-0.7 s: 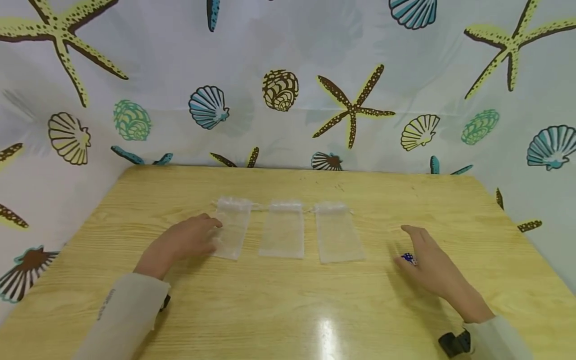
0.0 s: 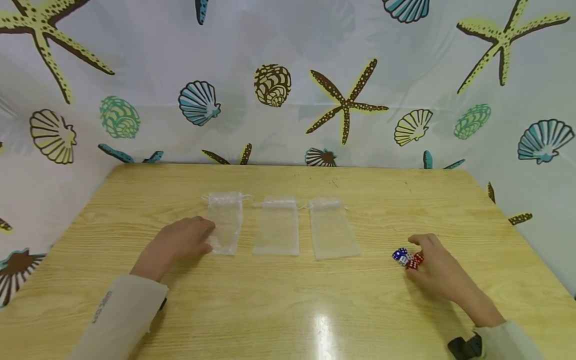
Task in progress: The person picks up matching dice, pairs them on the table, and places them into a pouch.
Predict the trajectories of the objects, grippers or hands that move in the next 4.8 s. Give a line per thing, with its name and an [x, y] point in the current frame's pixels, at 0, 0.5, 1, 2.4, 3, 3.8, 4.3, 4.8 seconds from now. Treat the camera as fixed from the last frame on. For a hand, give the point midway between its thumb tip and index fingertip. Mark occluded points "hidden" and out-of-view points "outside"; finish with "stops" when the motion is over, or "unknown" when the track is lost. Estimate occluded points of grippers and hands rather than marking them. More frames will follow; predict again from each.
red die with white pips: [419, 258] [418, 259] [419, 261] [355, 254] [317, 267] [308, 276] stops
right hand: [381, 247] [387, 253] [388, 257] [331, 248] [297, 261] [294, 265] [322, 257] [358, 256]

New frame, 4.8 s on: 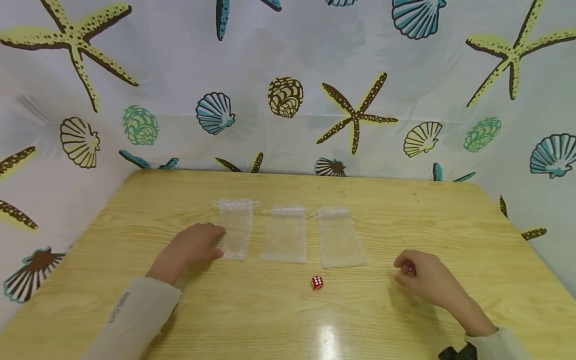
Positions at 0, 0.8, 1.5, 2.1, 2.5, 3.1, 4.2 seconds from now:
red die with white pips: [418, 277] [417, 276] [418, 278] [410, 275] [384, 273] [341, 278] [328, 285]
right hand: [367, 264] [389, 268] [390, 271] [382, 268] [359, 266] [322, 270] [320, 266]

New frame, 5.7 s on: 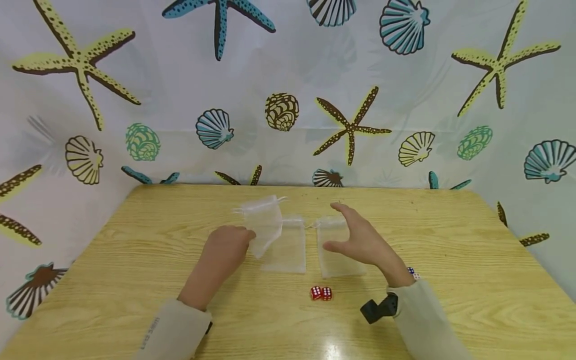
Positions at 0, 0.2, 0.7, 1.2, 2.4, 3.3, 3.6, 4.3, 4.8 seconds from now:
sheer white drawstring pouch: [263, 225] [274, 224] [298, 230] [309, 238] [312, 244] [301, 249] [300, 247] [299, 234] [305, 234]
left hand: [236, 237] [245, 236] [268, 240] [275, 247] [265, 212] [274, 224] [275, 223] [280, 226] [282, 227]
right hand: [309, 219] [309, 216] [308, 211] [308, 213] [309, 214] [298, 219] [298, 220] [298, 225] [298, 227]

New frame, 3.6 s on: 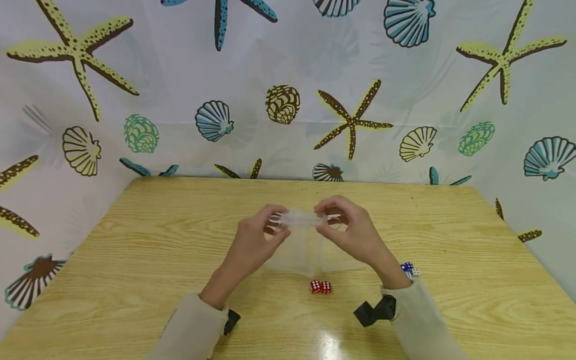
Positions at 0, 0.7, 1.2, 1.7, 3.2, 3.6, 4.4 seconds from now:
sheer white drawstring pouch: [300, 242] [300, 229] [305, 229] [309, 224] [301, 228] [300, 229] [295, 232]
left hand: [275, 218] [280, 221] [282, 222] [290, 224] [278, 220] [278, 222] [275, 227]
right hand: [298, 215] [298, 220] [298, 222] [300, 217] [290, 221] [290, 226] [304, 252]

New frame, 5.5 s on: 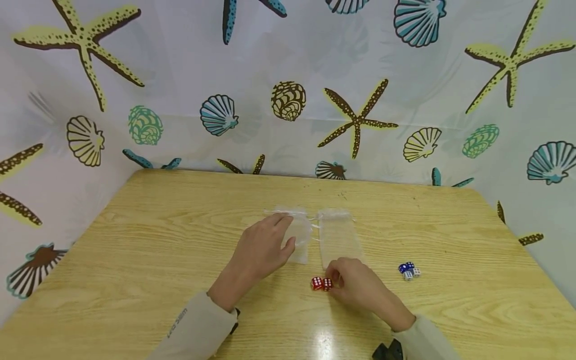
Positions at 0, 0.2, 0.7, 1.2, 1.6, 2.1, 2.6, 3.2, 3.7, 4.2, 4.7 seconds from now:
red die with white pips: [328, 284] [327, 284] [328, 271] [326, 246] [317, 237] [306, 236] [302, 233] [297, 229] stops
right hand: [310, 275] [310, 276] [311, 265] [308, 244] [300, 233] [290, 232] [294, 229] [294, 230] [306, 238] [308, 254] [299, 267]

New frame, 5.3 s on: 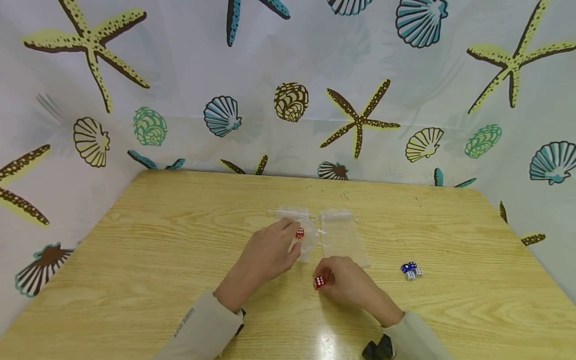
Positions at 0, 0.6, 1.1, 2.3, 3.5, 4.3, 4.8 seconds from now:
red die with white pips: [320, 282] [320, 278] [326, 249] [308, 236] [302, 234] stops
left hand: [284, 229] [284, 229] [284, 229] [284, 230] [278, 225] [271, 220] [265, 221]
right hand: [302, 274] [302, 270] [305, 247] [290, 232] [294, 225] [304, 216] [311, 217]

